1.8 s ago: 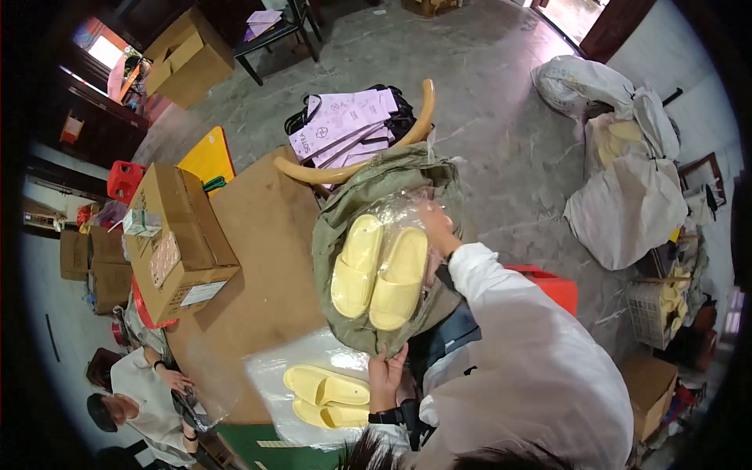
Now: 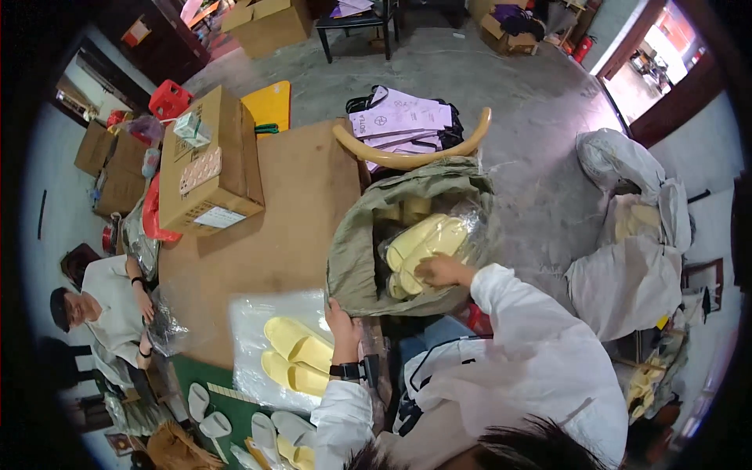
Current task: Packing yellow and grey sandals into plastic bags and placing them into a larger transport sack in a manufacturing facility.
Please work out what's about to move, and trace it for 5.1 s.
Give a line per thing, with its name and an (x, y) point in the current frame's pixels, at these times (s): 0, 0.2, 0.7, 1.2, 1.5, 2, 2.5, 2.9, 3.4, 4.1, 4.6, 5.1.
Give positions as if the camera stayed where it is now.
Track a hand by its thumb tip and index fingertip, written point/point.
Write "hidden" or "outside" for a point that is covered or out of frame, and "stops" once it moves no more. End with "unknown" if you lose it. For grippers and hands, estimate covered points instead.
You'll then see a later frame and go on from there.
green woven sack: (409, 239) (400, 245) (432, 226) (443, 242) (425, 249) (427, 248) (423, 235) (420, 228) (418, 230) (430, 224) (436, 230) (437, 233)
left hand: (329, 297)/(334, 293) (328, 304)/(338, 299) (329, 258)/(333, 253) (358, 292)/(365, 289) (350, 306)/(357, 300) (359, 313)/(364, 310) (372, 296)/(372, 296) (416, 300)/(410, 272) (385, 282)/(383, 261) (410, 306)/(415, 301) (408, 308)/(411, 295) (372, 364)/(369, 352)
right hand: (427, 281)/(419, 270) (467, 231)/(492, 215) (532, 211)/(534, 207) (525, 215)/(530, 214) (487, 208)/(488, 190) (411, 218)/(411, 218) (411, 137)/(408, 131) (410, 165)/(402, 133) (430, 168)/(411, 137) (481, 272)/(481, 271) (484, 279)/(484, 280) (460, 271)/(461, 271)

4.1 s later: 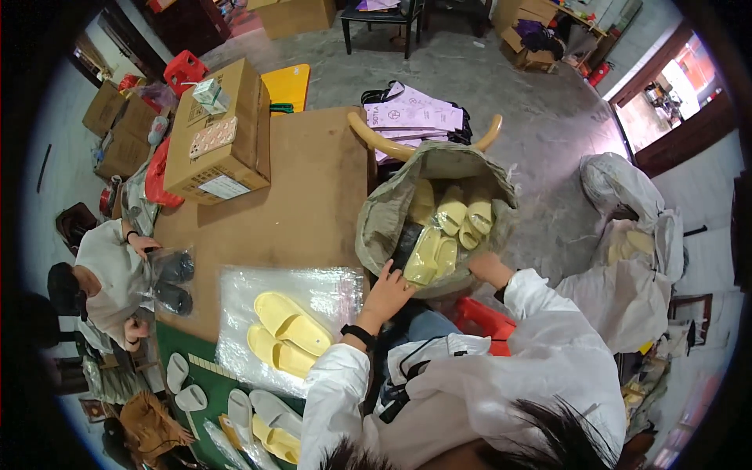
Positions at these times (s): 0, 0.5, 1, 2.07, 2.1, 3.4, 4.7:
green woven sack: (435, 219) (442, 231) (441, 236) (440, 233) (440, 231) (425, 217) (446, 229)
left hand: (405, 294)/(410, 290) (403, 295)/(408, 283) (361, 347)/(360, 333) (416, 292)/(416, 301) (418, 294)/(416, 304) (418, 317)/(411, 312) (411, 315)/(409, 299)
right hand: (477, 273)/(476, 272) (479, 280)/(479, 281) (457, 268)/(458, 269) (449, 279)/(445, 272) (448, 273)/(444, 266) (441, 154)/(447, 148) (449, 289)/(449, 285)

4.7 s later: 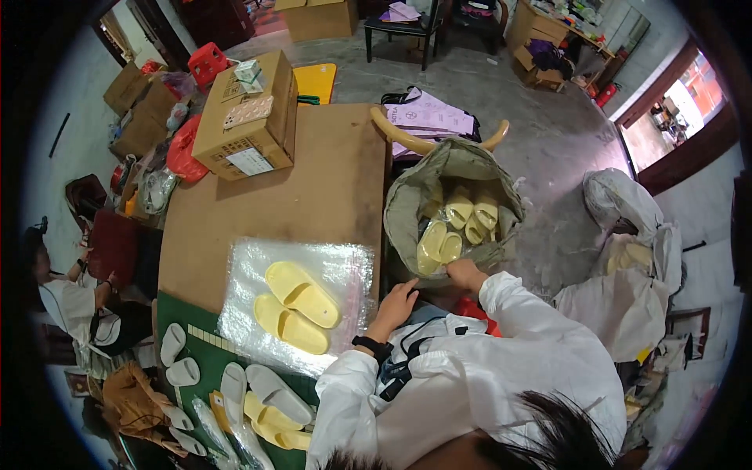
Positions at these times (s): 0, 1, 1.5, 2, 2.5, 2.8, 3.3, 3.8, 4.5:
green woven sack: (454, 214) (422, 219) stops
pair of yellow sandals: (296, 307) (296, 307) (299, 301) (301, 255) (342, 264) (343, 267) (336, 264) (336, 295) (354, 310)
left hand: (417, 294)/(415, 280) (384, 324)/(380, 317) (356, 347)/(346, 342) (351, 337)/(344, 328) (352, 327)/(331, 315) (357, 332)/(333, 322) (347, 332)/(344, 332) (302, 329)/(303, 327) (304, 326)/(303, 328)
right hand: (452, 278)/(453, 275) (365, 296)/(349, 279) (300, 316)/(292, 302) (310, 247)/(305, 245) (360, 257)/(351, 248) (361, 260)/(351, 250) (355, 252)/(342, 244) (360, 273)/(342, 271) (369, 289)/(365, 291)

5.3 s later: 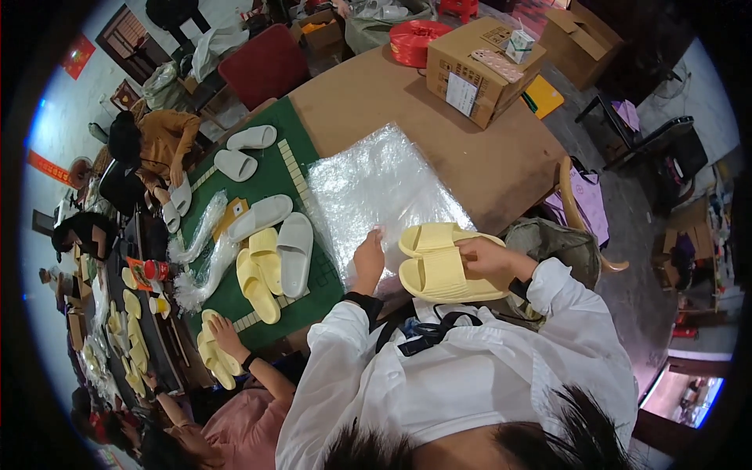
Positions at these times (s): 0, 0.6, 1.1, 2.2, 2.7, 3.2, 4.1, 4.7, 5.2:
pair of yellow sandals: (450, 262) (437, 262) (445, 236) (453, 197) (489, 166) stops
clear plastic bag: (394, 226) (391, 219) (391, 221) (460, 214) (501, 171) (494, 178) (488, 180) stops
pair of yellow sandals: (220, 349) (220, 349) (220, 349) (220, 349) (267, 279) (278, 255) (353, 218) (397, 215) (386, 215)
left hand: (380, 238)/(378, 235) (384, 240)/(381, 231) (395, 243)/(396, 225) (440, 275)/(445, 248) (292, 275)/(266, 278) (277, 258)/(278, 259) (340, 219)/(349, 216) (394, 275)/(390, 272) (388, 291)/(392, 273)
right hand: (467, 265)/(457, 262) (452, 261)/(441, 258) (444, 251)/(445, 246) (457, 206)/(456, 193) (508, 208)/(504, 199) (503, 232)/(508, 231) (383, 217)/(393, 181) (401, 227)/(401, 216) (397, 226)/(397, 214)

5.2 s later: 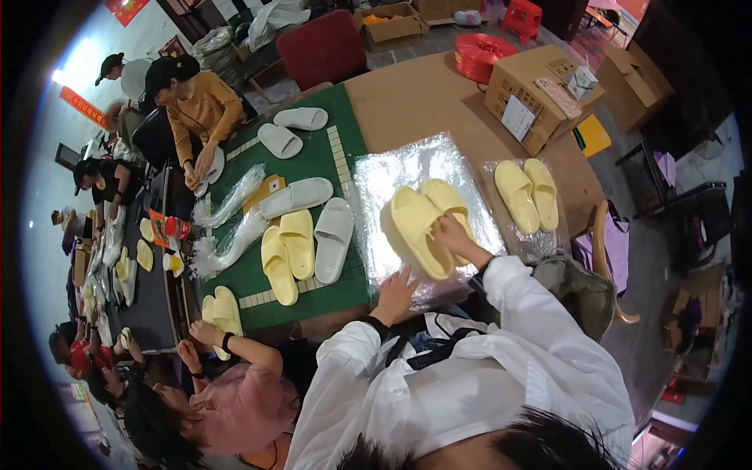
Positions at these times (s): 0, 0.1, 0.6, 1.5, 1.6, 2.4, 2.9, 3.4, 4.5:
pair of yellow sandals: (431, 226) (451, 233) (492, 277) (464, 256) (465, 246) (457, 213) (495, 197) (509, 190) (502, 188)
clear plastic bag: hidden (424, 224) (423, 219) (434, 227) (440, 222) (450, 223) (475, 213) (505, 203) (507, 205)
left hand: (409, 297)/(417, 281) (412, 296)/(423, 282) (419, 263)/(419, 237) (433, 267)/(443, 248) (435, 275)/(454, 258) (450, 265)/(457, 253) (408, 285)/(407, 274) (410, 301)/(410, 273) (427, 288)/(415, 266)
right hand: (432, 236)/(434, 224) (460, 239)/(457, 227) (509, 282)/(498, 272) (457, 270)/(463, 265) (455, 264)/(461, 257) (463, 241)/(458, 228) (508, 176)/(493, 169) (514, 196)/(517, 192) (464, 237)/(488, 218)

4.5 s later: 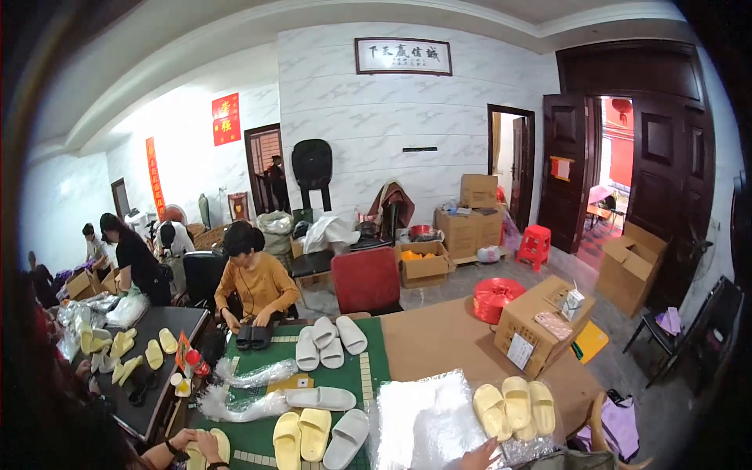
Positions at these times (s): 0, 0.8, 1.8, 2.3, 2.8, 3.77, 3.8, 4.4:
pair of yellow sandals: (208, 450) (208, 450) (344, 420) (345, 419) (366, 411) (441, 436) (441, 436) (392, 464)
left hand: outside outside (344, 453)/(336, 438) (368, 427)/(344, 403) (372, 414)/(366, 403) outside outside unknown
right hand: (466, 450)/(489, 433) outside/(428, 457) outside/(426, 469) outside outside outside outside (416, 457)/(416, 450)

